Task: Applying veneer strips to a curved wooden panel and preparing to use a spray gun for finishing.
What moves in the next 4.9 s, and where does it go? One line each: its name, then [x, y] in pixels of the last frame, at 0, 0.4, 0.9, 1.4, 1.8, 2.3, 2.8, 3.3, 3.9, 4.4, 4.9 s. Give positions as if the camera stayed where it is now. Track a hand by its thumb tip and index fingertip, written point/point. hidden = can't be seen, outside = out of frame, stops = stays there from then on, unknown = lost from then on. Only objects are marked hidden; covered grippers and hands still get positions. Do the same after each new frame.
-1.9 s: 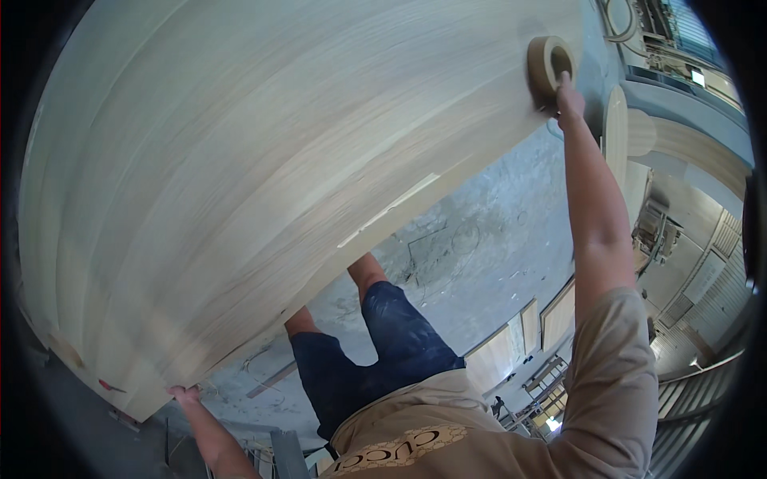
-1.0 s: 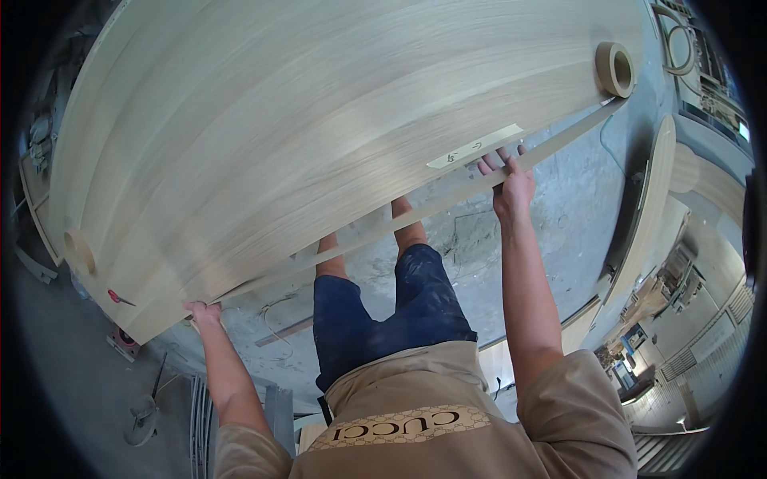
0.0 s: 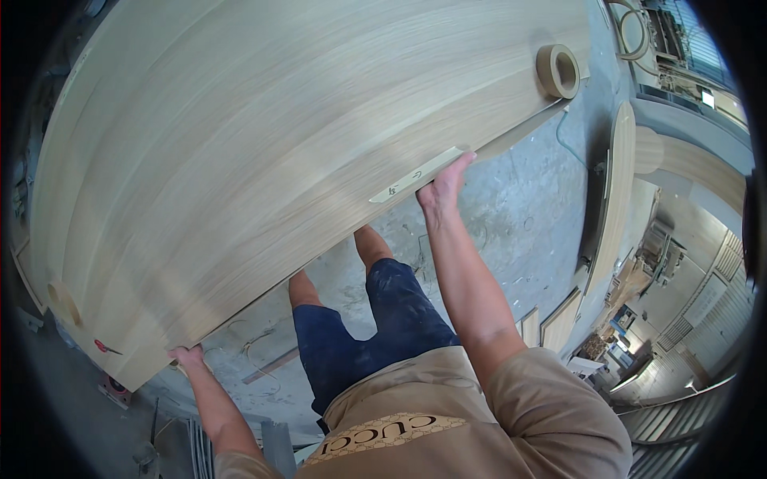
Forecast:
coiled roll of wood veneer edge strip: [558, 72] [558, 72] [558, 72] [558, 72] [546, 74] [576, 50] [583, 63] [582, 52] [584, 49] [579, 17] outside
left hand: [164, 347]/[172, 329] [269, 300]/[299, 278] [342, 184]/[360, 162] [330, 198]/[336, 164] [304, 227]/[312, 204] [295, 245]/[306, 227] [298, 246]/[310, 225] [298, 248]/[310, 228] [303, 243]/[312, 227] [301, 246]/[311, 229] [299, 251]/[311, 233]
right hand: [472, 153]/[447, 135] [473, 154]/[441, 140] [455, 149]/[417, 144] [561, 110]/[559, 103] [546, 65]/[544, 45] [584, 54]/[586, 50] [589, 68]/[590, 66] [587, 51]/[588, 50] [585, 44]/[585, 37] [580, 15]/[583, 15] outside

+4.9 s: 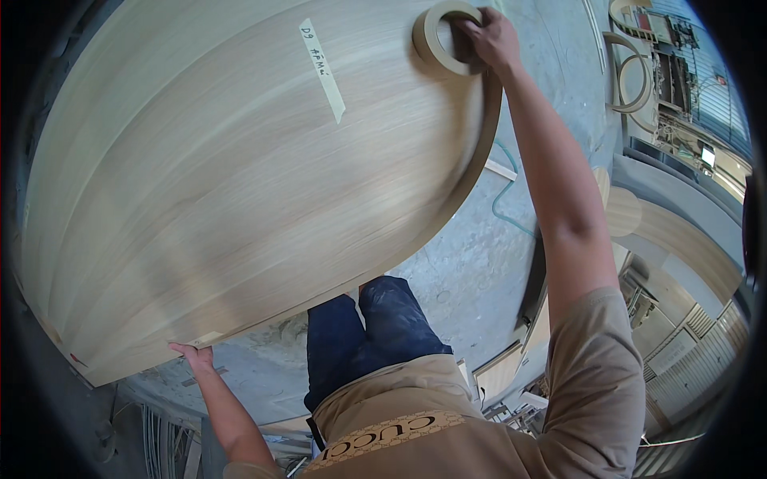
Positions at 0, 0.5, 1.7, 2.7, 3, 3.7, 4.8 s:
coiled roll of wood veneer edge strip: [452, 38] [447, 35] [447, 35] [447, 35] [447, 35] [447, 35] [422, 7]
left hand: [168, 344]/[182, 324] [169, 345]/[181, 323] [172, 348]/[181, 323] [361, 248]/[381, 209] [362, 252]/[364, 206] [373, 237]/[380, 209] [371, 276]/[360, 252]
right hand: [458, 20]/[474, 15] [527, 93]/[519, 90] [465, 185]/[447, 184] [442, 181]/[402, 187] [439, 172]/[401, 187] [473, 150]/[462, 187] outside

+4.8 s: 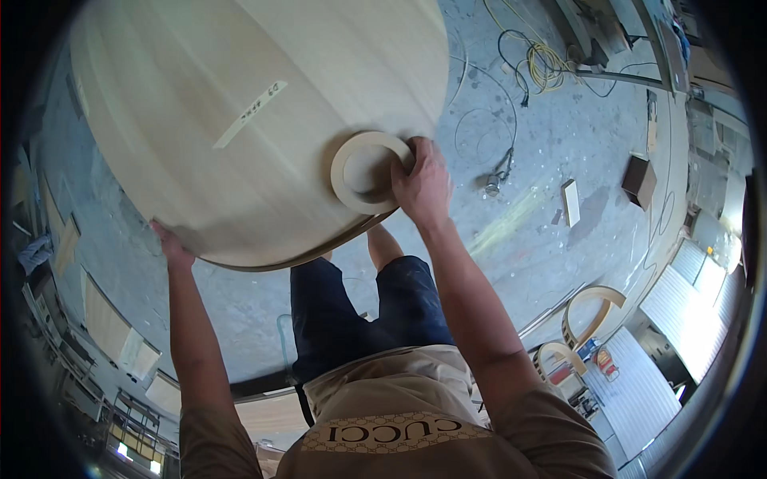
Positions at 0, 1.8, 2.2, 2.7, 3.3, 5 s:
coiled roll of wood veneer edge strip: [373, 172] [422, 38] [415, 3] outside outside outside
left hand: [152, 222]/[171, 206] [153, 229]/[173, 225] [160, 230]/[183, 225] [160, 231]/[183, 225] [154, 229]/[174, 227] [327, 293]/[334, 287]
right hand: [401, 162]/[413, 145] [431, 20]/[443, 12] outside outside [438, 160]/[431, 162] [423, 167]/[426, 160]

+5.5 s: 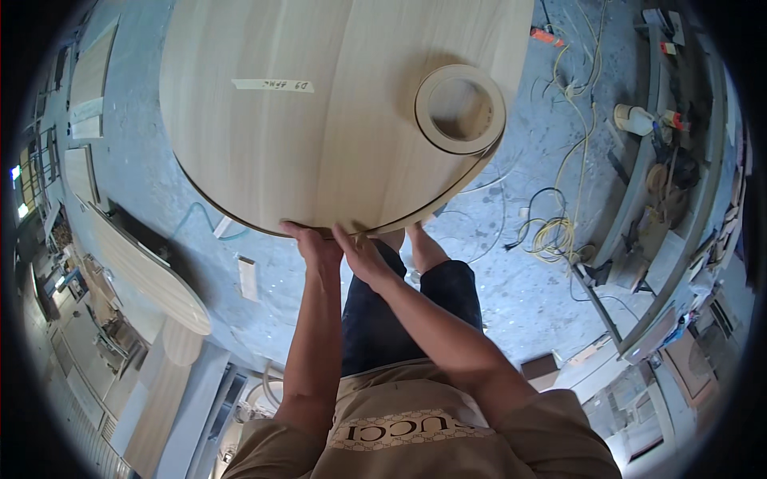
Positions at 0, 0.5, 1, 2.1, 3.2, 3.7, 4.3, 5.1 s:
coiled roll of wood veneer edge strip: [460, 109] [455, 119] [522, 33] outside outside stops
left hand: [280, 219]/[301, 198] [280, 230]/[302, 215] [280, 238]/[300, 220] unknown
right hand: [340, 230]/[345, 230] [459, 98]/[452, 70] [533, 20]/[541, 11] unknown

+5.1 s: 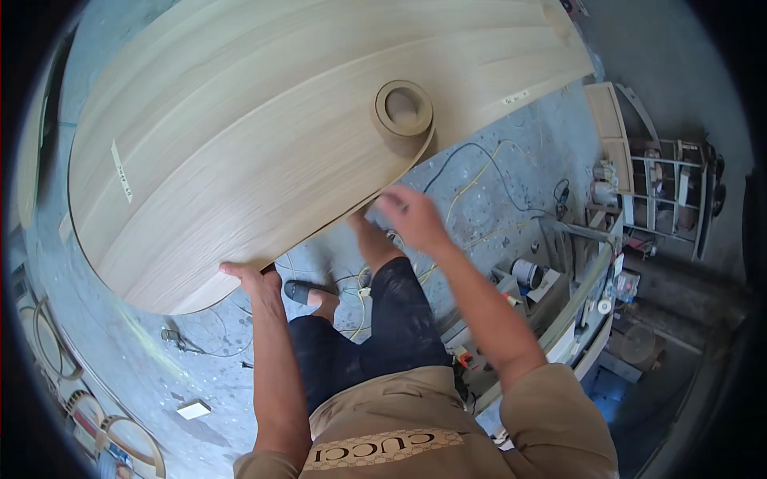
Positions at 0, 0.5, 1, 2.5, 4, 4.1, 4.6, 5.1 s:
coiled roll of wood veneer edge strip: [404, 110] [392, 116] [496, 106] [524, 79] [528, 63] stops
left hand: [219, 265]/[237, 244] [201, 286]/[219, 271] [200, 290]/[218, 276] [206, 293]/[223, 285] [207, 287]/[224, 271] [208, 288]/[224, 271] [208, 284]/[222, 266] [229, 289]/[244, 277]
right hand: [381, 202]/[383, 196] [377, 111]/[365, 90] [501, 108]/[509, 98] [532, 105]/[539, 102] [498, 124]/[475, 118] [473, 139]/[448, 136] [483, 127]/[458, 120] [494, 118]/[475, 113]

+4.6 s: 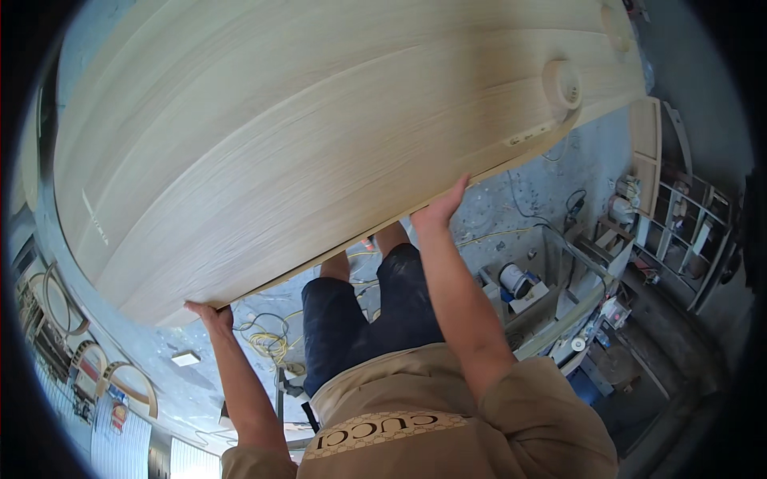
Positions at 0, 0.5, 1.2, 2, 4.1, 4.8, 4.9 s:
coiled roll of wood veneer edge strip: [563, 86] [563, 86] [563, 86] [545, 96] [646, 96] stops
left hand: [182, 303]/[195, 280] [196, 314]/[213, 291] [398, 178]/[398, 162] [387, 201]/[380, 196] [359, 232]/[356, 227] [349, 219]/[353, 213] [345, 215]/[348, 211]
right hand: [472, 172]/[446, 151] [495, 153]/[475, 138] [551, 149]/[539, 153] [548, 80]/[540, 69] [649, 104]/[648, 106] stops

